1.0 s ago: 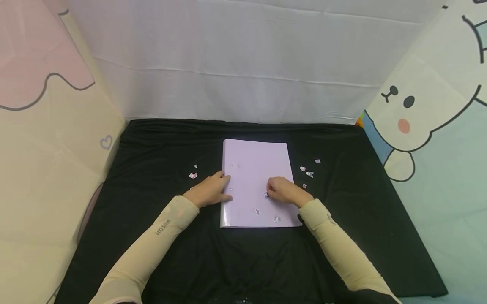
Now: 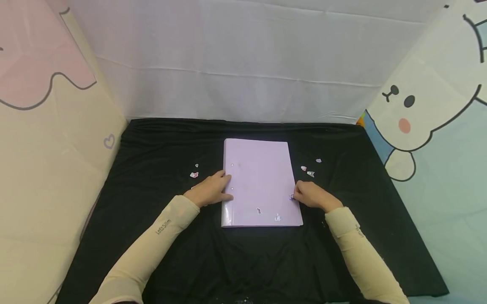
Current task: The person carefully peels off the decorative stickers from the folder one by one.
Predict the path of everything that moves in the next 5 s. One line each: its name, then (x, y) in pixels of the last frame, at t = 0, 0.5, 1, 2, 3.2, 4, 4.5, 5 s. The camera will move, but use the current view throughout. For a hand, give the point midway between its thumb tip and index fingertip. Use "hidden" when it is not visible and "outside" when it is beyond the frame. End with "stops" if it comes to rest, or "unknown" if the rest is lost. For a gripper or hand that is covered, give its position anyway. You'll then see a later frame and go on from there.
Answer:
purple and white cartoon sticker: (293, 197) (306, 198) stops
right hand: (295, 195) (317, 197) (316, 196) (257, 209) stops

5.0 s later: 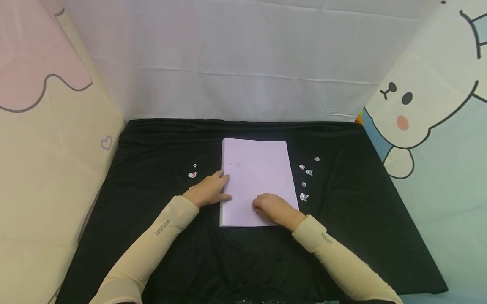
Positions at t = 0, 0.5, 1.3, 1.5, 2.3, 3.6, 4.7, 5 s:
right hand: (254, 210) (255, 208) (255, 208) (257, 207) (302, 207) (287, 207) (275, 215) (276, 215)

